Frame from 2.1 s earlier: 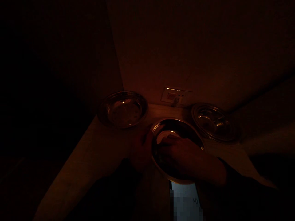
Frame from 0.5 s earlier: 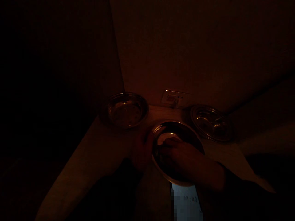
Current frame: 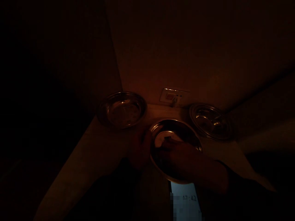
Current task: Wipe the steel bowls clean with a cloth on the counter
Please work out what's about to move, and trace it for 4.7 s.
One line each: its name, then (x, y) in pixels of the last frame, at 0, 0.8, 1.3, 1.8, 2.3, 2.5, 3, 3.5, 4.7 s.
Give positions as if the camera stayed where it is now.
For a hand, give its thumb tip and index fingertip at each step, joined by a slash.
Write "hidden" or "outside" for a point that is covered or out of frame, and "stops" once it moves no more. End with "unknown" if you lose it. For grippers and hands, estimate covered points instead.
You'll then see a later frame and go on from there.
dark wiping cloth: (162, 152) (163, 151) (164, 141) (161, 150) (161, 146) (163, 151) (161, 147) (161, 140) (162, 141)
right hand: (165, 160)/(161, 160) (164, 160)/(160, 160) (165, 138)/(161, 136) (163, 152)/(160, 151) (162, 148)/(158, 147) (164, 158)/(160, 157) (161, 149)/(158, 149) (162, 139)/(156, 135) (163, 143)/(156, 140)

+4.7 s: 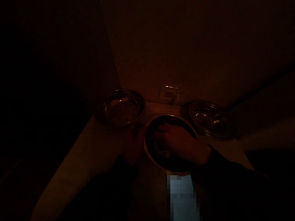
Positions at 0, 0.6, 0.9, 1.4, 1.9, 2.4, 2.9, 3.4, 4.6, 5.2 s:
dark wiping cloth: (160, 139) (158, 147) (159, 144) (160, 139) (160, 143) (164, 149) (161, 142) (158, 147) (157, 143) (163, 135)
right hand: (161, 141)/(154, 138) (161, 148)/(155, 146) (160, 145)/(155, 143) (161, 140)/(155, 137) (165, 143)/(160, 142) (169, 152)/(163, 151) (162, 145)/(157, 144) (160, 149)/(155, 146) (157, 144)/(153, 141) (162, 130)/(159, 128)

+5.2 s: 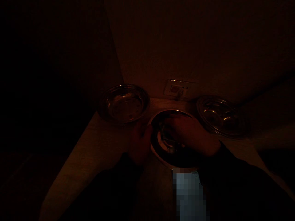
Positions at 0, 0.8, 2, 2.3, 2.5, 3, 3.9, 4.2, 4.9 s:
dark wiping cloth: (168, 133) (164, 135) (168, 131) (163, 133) (160, 138) (166, 131) (165, 132) (161, 139) (167, 131)
right hand: (167, 127)/(164, 125) (164, 133)/(159, 130) (169, 128)/(164, 125) (165, 135)/(160, 134) (162, 143)/(157, 142) (168, 128)/(162, 126) (168, 130)/(160, 126) (162, 143)/(157, 143) (169, 129)/(163, 126)

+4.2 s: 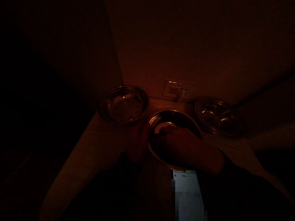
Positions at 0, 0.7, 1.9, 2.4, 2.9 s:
dark wiping cloth: (160, 140) (166, 132) (161, 141) (166, 132) (160, 137)
right hand: (162, 144)/(157, 144) (168, 130)/(162, 127) (163, 145)/(160, 146) (169, 130)/(162, 125) (161, 140)/(155, 138)

